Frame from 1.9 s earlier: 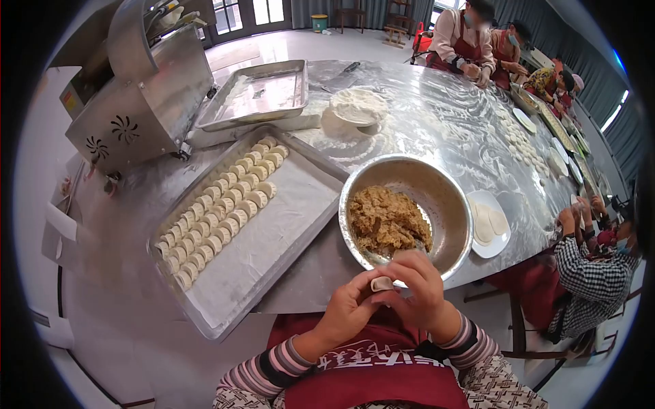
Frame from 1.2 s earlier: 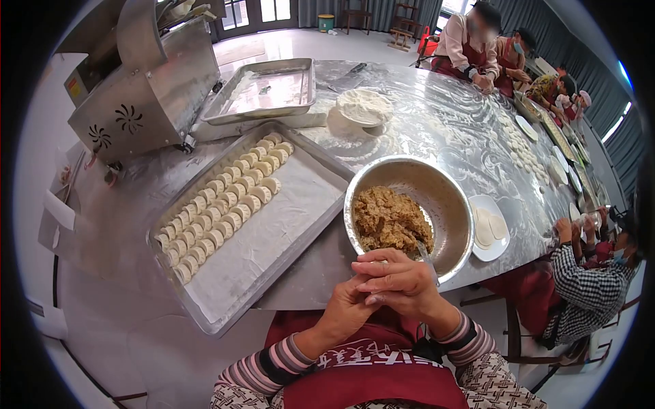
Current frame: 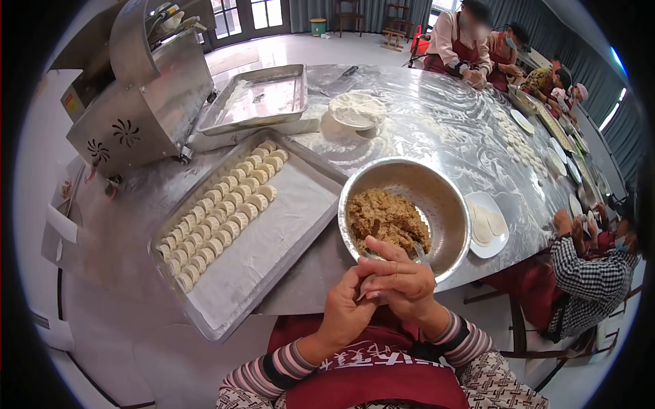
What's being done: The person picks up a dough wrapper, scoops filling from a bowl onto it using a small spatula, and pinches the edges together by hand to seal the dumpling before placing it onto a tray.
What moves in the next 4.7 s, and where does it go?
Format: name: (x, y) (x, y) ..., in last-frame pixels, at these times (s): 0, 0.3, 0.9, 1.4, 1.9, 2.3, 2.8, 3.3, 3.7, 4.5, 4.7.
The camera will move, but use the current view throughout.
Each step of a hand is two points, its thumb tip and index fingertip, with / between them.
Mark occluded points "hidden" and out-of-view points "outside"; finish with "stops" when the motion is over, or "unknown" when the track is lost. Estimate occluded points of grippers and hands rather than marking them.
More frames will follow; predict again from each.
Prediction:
left hand: (383, 291)/(377, 266) (381, 290)/(377, 263) (379, 286)/(380, 264) (380, 284)/(373, 263) (374, 284)/(380, 261) (339, 267)/(375, 261) (334, 272)/(360, 282) (320, 273)/(349, 286) (328, 271)/(359, 280) (331, 266)/(352, 284) (328, 266)/(353, 285)
right hand: (369, 298)/(364, 281) (369, 293)/(365, 271) (373, 289)/(375, 261) (380, 279)/(385, 254) (375, 283)/(379, 260) (374, 285)/(367, 273) (334, 282)/(334, 275) (330, 301)/(327, 292) (345, 304)/(338, 292) (337, 302)/(331, 295) (347, 303)/(339, 293)

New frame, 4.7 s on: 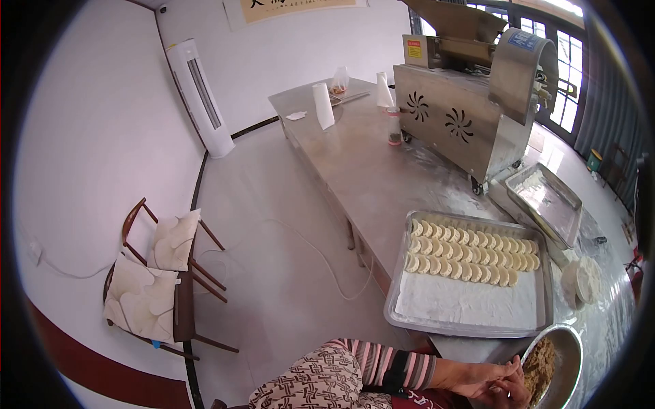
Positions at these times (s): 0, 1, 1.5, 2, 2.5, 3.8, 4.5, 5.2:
crescent-shaped dumpling: hidden hidden (506, 389) (512, 386) hidden (519, 275) stops
left hand: (518, 360)/(511, 383) (521, 369)/(524, 390) (517, 366)/(520, 386) (523, 364)/(526, 382) (530, 373)/(524, 396) (474, 369)/(489, 361) stops
right hand: (494, 389)/(497, 380) (499, 396)/(509, 387) (505, 394)/(518, 384) (514, 393)/(528, 385) (511, 408)/(523, 395) (525, 277)/(524, 276) (523, 278)/(527, 277) unknown

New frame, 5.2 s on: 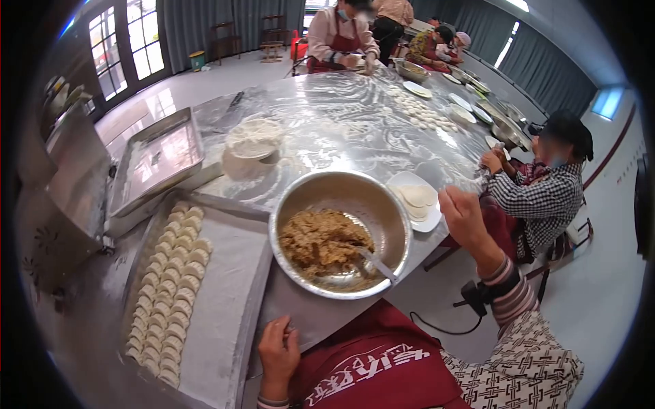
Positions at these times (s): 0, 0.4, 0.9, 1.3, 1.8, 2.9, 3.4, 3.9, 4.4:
round dough wrapper: hidden hidden (414, 194) (416, 197) (416, 193) (289, 315) (291, 320) stops
small metal spatula: (377, 263) (377, 263) (377, 263) (377, 263) (377, 263) (366, 246) (333, 262) (343, 266) (338, 273)
left hand: (292, 332)/(289, 319) (293, 331)/(291, 318) (299, 323)/(295, 313) (298, 325)/(294, 316) (328, 315)/(329, 300) (291, 311)/(285, 303) (287, 314)/(291, 303) stops
right hand: (437, 195)/(443, 207) (434, 246)/(435, 256) (408, 202)/(414, 193) (421, 190)/(421, 196) (426, 185)/(422, 185) (377, 253)/(379, 247) (350, 270)/(348, 264) (361, 271)/(359, 268) (355, 275)/(353, 269)

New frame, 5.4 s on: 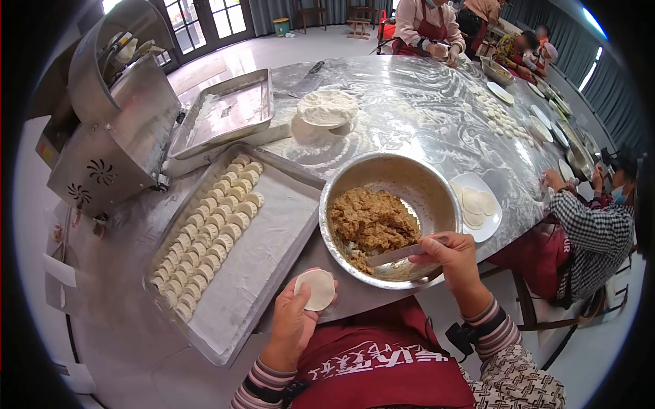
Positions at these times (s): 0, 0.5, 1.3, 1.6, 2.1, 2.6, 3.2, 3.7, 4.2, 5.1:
round dough wrapper: (314, 289) (318, 286) (312, 294) (320, 294) (318, 296) (315, 297) (301, 281) (350, 255) (349, 253) (361, 273)
small metal spatula: (397, 255) (398, 263) (401, 251) (392, 253) (371, 251) (382, 247) (378, 233) (377, 269) (368, 279) (394, 271)
left hand: (308, 282)/(318, 271) (310, 278)/(321, 267) (305, 286)/(317, 277) (314, 287)/(325, 278) (314, 288)/(323, 279) (309, 290)/(318, 281) (292, 274)/(305, 263) (316, 238)/(351, 229) (315, 238)/(352, 230) (325, 247)/(372, 248)
right hand: (426, 241)/(420, 244) (420, 254)/(416, 254) (433, 247)/(428, 243) (405, 253)/(401, 250) (393, 253)/(389, 246) (396, 244)/(394, 241) (405, 219)/(397, 225) (403, 301)/(403, 293) (393, 316)/(395, 308) (435, 241)/(427, 245)

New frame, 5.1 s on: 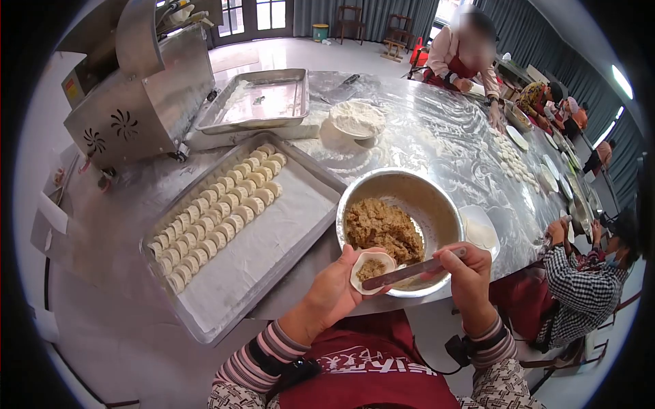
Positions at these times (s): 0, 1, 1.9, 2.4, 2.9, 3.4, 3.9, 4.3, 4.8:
round dough wrapper: (372, 272) (363, 254) (368, 282) (374, 297) (371, 289) stops
small metal spatula: (405, 273) (378, 286) (417, 251) (424, 257) stops
left hand: (344, 241)/(385, 251) (329, 234)/(368, 235) (343, 254)/(378, 262) (354, 269)/(386, 278) (378, 298)/(376, 265) (377, 297)/(377, 276) (375, 300)/(373, 278) (374, 301)/(378, 282) (374, 297)/(369, 275)
right hand: (445, 252)/(437, 255) (397, 324)/(398, 316) (433, 263)/(436, 257) (387, 312)/(387, 307) (386, 296)/(392, 274) (383, 297)/(389, 285) stops

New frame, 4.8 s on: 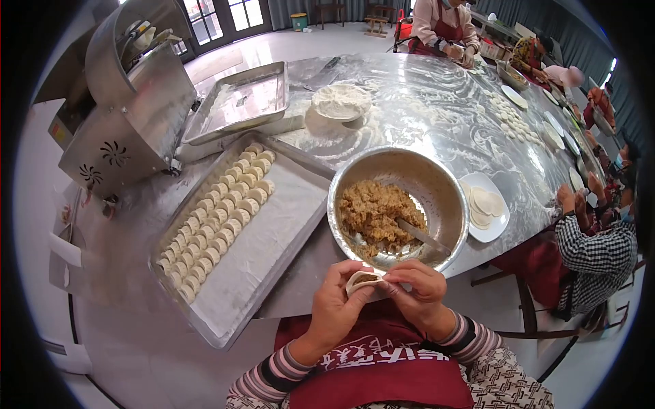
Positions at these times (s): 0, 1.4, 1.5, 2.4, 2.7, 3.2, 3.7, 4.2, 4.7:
left hand: (370, 287)/(363, 264) (370, 289)/(375, 269) (367, 287)/(367, 263) (374, 287)/(370, 258) (369, 286)/(367, 255) (372, 290)/(371, 253) (369, 288)/(363, 251) (366, 294)/(372, 270) (368, 295)/(371, 277)
right hand: (382, 285)/(386, 276) (383, 282)/(388, 275) (381, 285)/(386, 278) (381, 282)/(389, 275) (378, 282)/(383, 273) (380, 283)/(384, 275) (372, 291)/(366, 283) (355, 303)/(349, 285) (353, 299)/(350, 290)

